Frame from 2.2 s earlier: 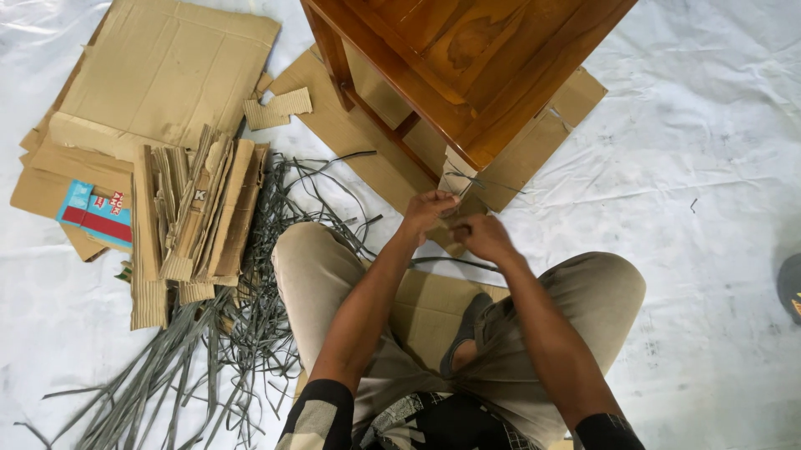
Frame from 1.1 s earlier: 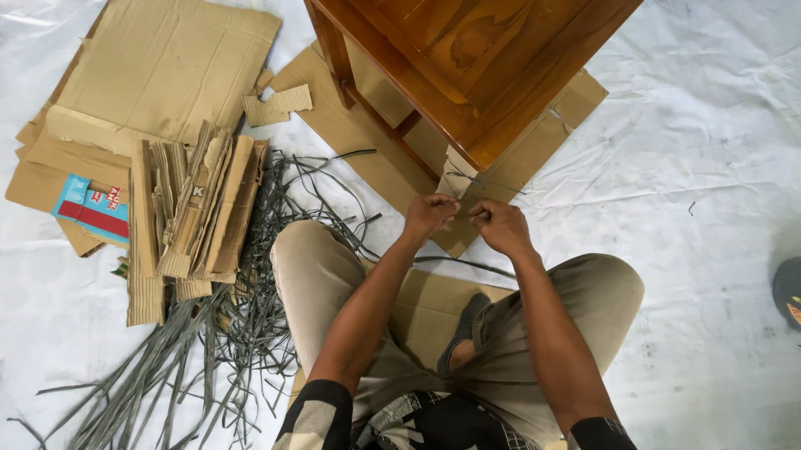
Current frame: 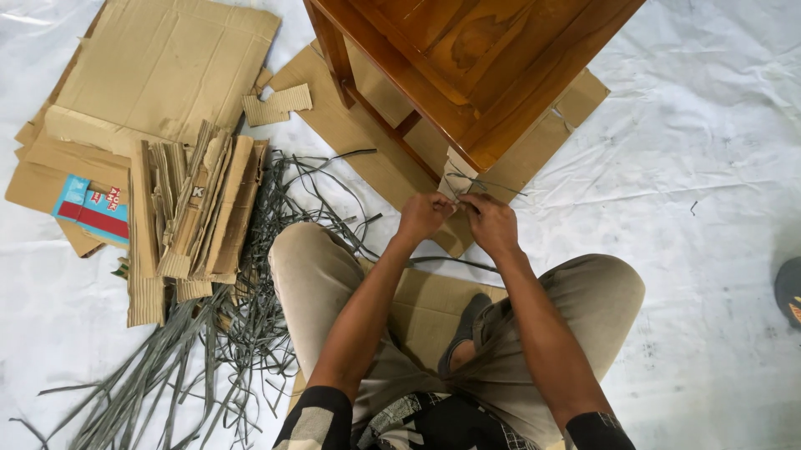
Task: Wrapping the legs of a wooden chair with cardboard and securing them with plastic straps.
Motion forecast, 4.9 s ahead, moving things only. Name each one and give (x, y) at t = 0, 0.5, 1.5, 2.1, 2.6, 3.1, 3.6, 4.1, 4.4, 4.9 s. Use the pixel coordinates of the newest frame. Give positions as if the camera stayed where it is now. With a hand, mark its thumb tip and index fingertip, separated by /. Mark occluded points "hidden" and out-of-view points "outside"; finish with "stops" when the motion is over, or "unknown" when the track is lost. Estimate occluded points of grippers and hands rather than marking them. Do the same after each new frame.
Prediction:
grey plastic strap: (459, 199) (463, 201) (478, 191) stops
grey plastic strap: hidden hidden hidden hidden (380, 196) (436, 214) (486, 172) (481, 181) (464, 183) (464, 210)
left hand: (451, 210)/(451, 207) (449, 209)/(449, 209) (374, 266)/(368, 256) (348, 256)/(350, 253) (386, 212)/(376, 196) (433, 212)/(428, 210) (454, 167)/(459, 161) (449, 166)/(458, 159) (436, 181)/(436, 173) (441, 207)/(442, 204)
right hand: (468, 207)/(458, 200) (472, 220)/(466, 209) (437, 285)/(432, 287) (425, 296)/(424, 296) (422, 257)/(415, 250) (447, 222)/(447, 225) (521, 175)/(518, 175) (488, 177)/(484, 177) (494, 187)/(491, 182) (481, 204)/(483, 201)

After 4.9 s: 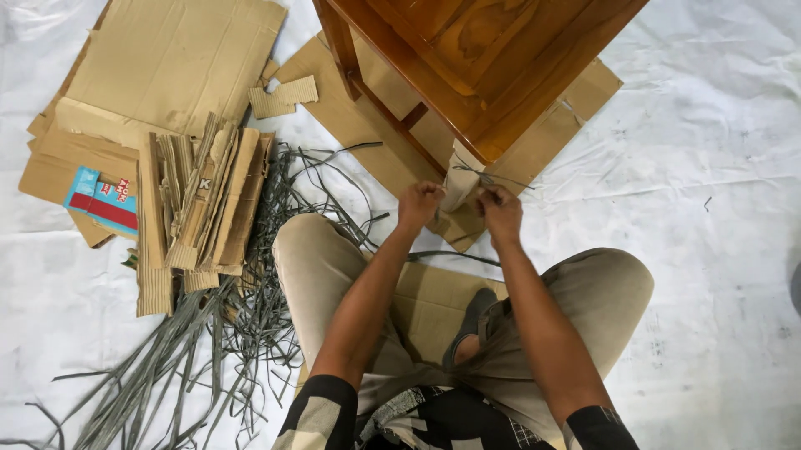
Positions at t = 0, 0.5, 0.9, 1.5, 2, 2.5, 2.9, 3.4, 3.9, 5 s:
grey plastic strap: (463, 198) (454, 205) (451, 215) (455, 201) (453, 198) (459, 199) (460, 198) (463, 198) (463, 196) (463, 190)
left hand: (440, 194)/(442, 192) (452, 196)/(450, 197) (461, 203)/(455, 205) (459, 206)/(455, 204) (455, 208)/(458, 199) (453, 207)/(456, 203) (451, 208)/(455, 202) (454, 202)/(453, 207) (448, 186)/(457, 193) (445, 196)/(444, 195)
right hand: (481, 191)/(483, 188) (460, 213)/(457, 208) (446, 224)/(443, 221) (456, 198)/(460, 193) (452, 197)/(457, 196) (463, 202)/(459, 193) (466, 211)/(458, 193) (463, 205)/(458, 200) (464, 202)/(468, 196) (482, 193)/(481, 190)

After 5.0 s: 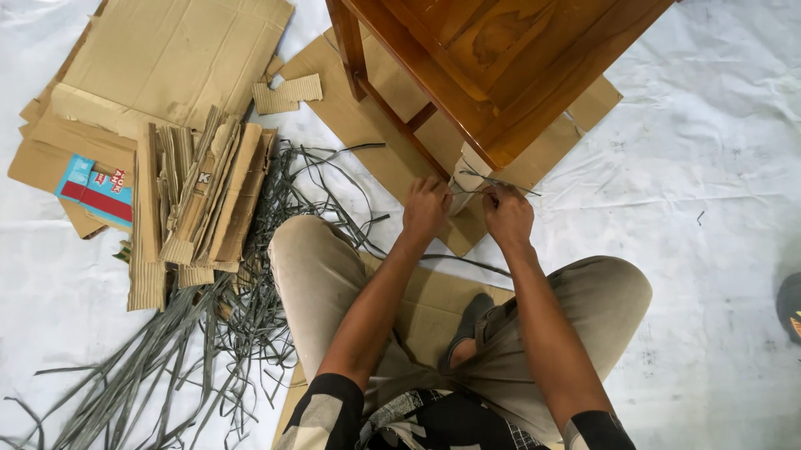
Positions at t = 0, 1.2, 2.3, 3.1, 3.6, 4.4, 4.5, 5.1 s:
left hand: (450, 196)/(448, 196) (469, 211)/(467, 211) (458, 213)/(462, 211) (450, 190)/(459, 190) (462, 194)/(462, 196) stops
right hand: (486, 196)/(486, 192) (461, 210)/(463, 212) (471, 204)/(473, 202) (471, 202)/(470, 198) (470, 202)/(468, 200) (472, 202)/(473, 197) (473, 200)/(478, 196) (471, 205)/(468, 196)

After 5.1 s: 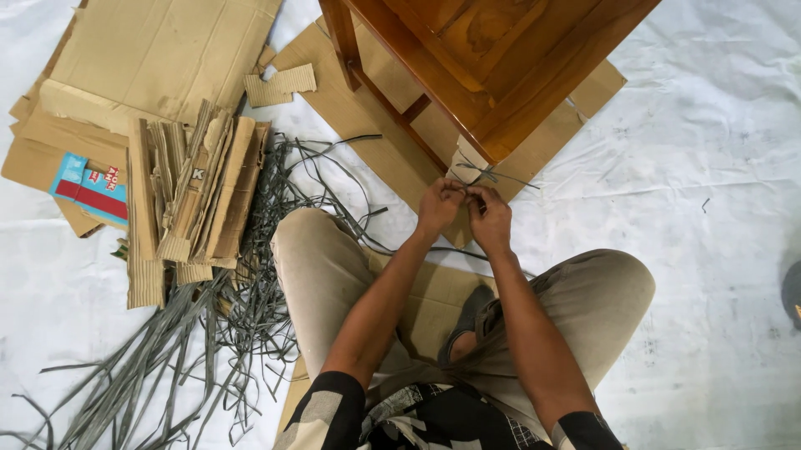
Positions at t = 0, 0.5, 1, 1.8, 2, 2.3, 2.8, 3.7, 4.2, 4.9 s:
grey plastic strap: (466, 189) (465, 190) (472, 184) (468, 177) (478, 172) stops
grey plastic strap: hidden hidden hidden hidden hidden hidden hidden (423, 192) (449, 198) (475, 172)
left hand: (462, 193)/(463, 188) (459, 198)/(461, 193) (453, 194)/(454, 190) (448, 203)/(450, 196) (430, 213)/(431, 210) (398, 227)/(393, 221) (373, 236)/(372, 227) (426, 195)/(420, 185) (423, 182)/(415, 185) (443, 161)/(448, 136)
right hand: (469, 199)/(466, 191) (471, 200)/(469, 194) (485, 183)/(500, 181) (499, 171)/(508, 170) (505, 169)/(511, 156) (501, 183)/(503, 177) (440, 221)/(440, 219) (433, 202)/(427, 198) (461, 202)/(465, 207) (497, 156)/(496, 160)

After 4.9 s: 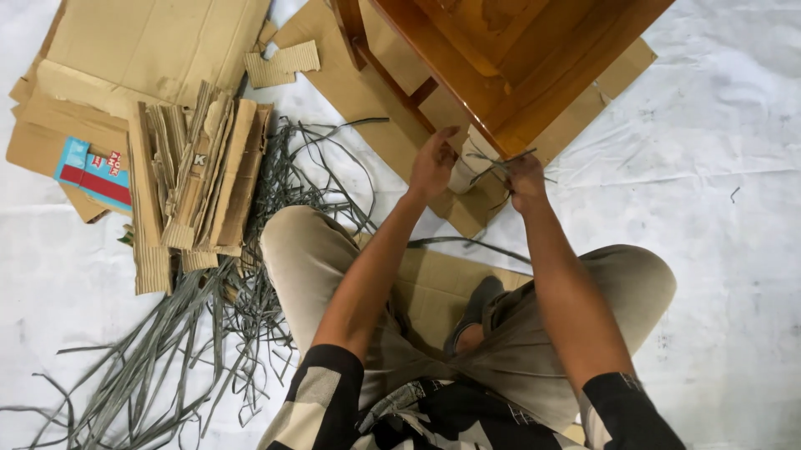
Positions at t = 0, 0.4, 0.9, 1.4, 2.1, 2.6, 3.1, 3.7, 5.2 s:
grey plastic strap: (482, 169) (497, 192) (474, 190) (462, 195) (458, 210) (461, 210) (457, 198) stops
left hand: (448, 157)/(453, 131) (459, 153)/(468, 138) (445, 178)/(444, 173) (452, 181)/(451, 180) (462, 195)/(453, 196) (463, 205)/(459, 204) (460, 213)/(461, 207) (458, 194)/(450, 196) (451, 204)/(458, 191)
right hand: (506, 150)/(505, 154) (497, 139)/(499, 140) (503, 165)/(500, 169) (481, 192)/(480, 194) (460, 217)/(455, 212) (464, 221)/(464, 212) (458, 198)/(461, 193) (460, 199)/(462, 197) (460, 198)/(459, 199)

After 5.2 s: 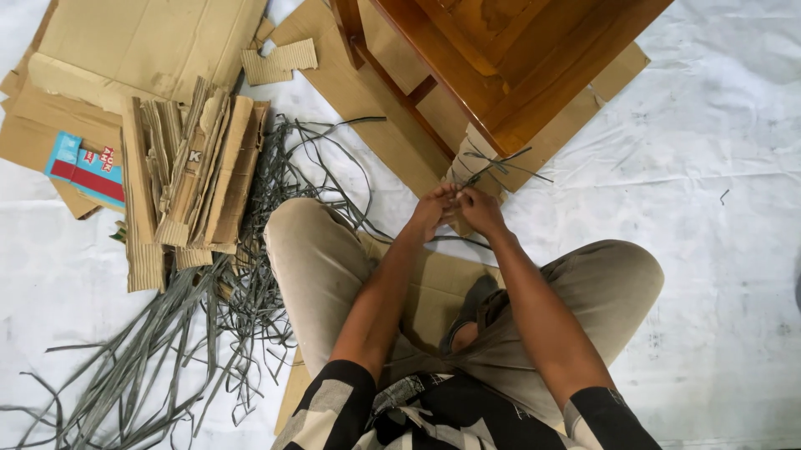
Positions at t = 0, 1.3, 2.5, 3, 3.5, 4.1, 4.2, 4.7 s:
left hand: (451, 202)/(458, 189) (434, 182)/(433, 184) (453, 190)/(447, 192) (463, 194)/(456, 187) (457, 200)/(454, 197) (459, 211)/(457, 205) (455, 212)/(456, 206) (456, 202)/(452, 203)
right hand: (460, 196)/(459, 197) (468, 189)/(471, 188) (462, 203)/(463, 203) (459, 213)/(456, 207) (466, 207)/(463, 198) (458, 197)/(461, 196) (462, 197)/(464, 196) (460, 204)/(457, 199)

